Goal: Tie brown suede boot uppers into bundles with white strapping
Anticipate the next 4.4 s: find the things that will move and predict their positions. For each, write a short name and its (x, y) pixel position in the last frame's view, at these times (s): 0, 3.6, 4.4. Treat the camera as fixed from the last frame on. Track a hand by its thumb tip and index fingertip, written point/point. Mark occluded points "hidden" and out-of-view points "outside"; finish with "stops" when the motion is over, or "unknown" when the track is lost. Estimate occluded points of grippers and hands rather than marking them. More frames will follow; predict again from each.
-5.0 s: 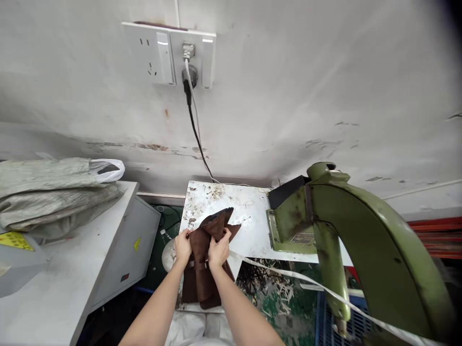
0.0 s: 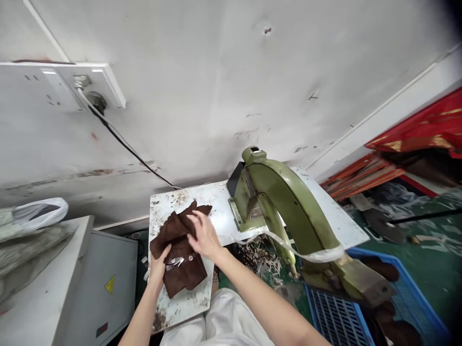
left hand: (169, 243)/(160, 238) outside outside
right hand: (188, 233)/(187, 215) outside outside

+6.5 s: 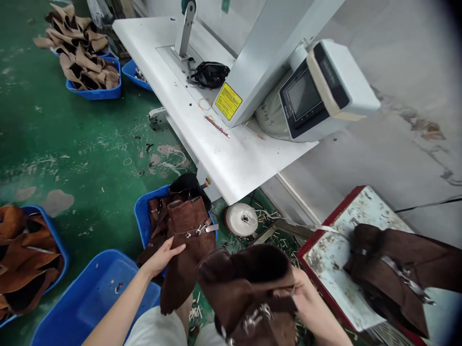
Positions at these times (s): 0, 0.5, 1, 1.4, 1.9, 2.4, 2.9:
bunch of buckled brown suede boot uppers: (186, 245) (208, 253) (216, 250) (203, 256) (189, 257) (175, 258) (173, 256)
right hand: (262, 286)/(256, 284) (237, 236)/(232, 230) (246, 219)/(237, 210) (223, 220)/(220, 215) (221, 229)/(209, 220) (207, 244)/(202, 241) (199, 243)/(194, 236)

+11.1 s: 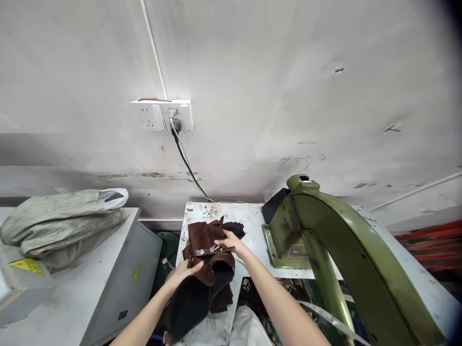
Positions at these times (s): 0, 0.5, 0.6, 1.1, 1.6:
bunch of buckled brown suede boot uppers: (202, 264) (203, 272) (203, 273) (206, 265) (214, 261)
left hand: (205, 263)/(207, 259) (205, 280)/(203, 266) (202, 282)/(192, 268) (215, 248)/(217, 237) (218, 246)/(221, 231)

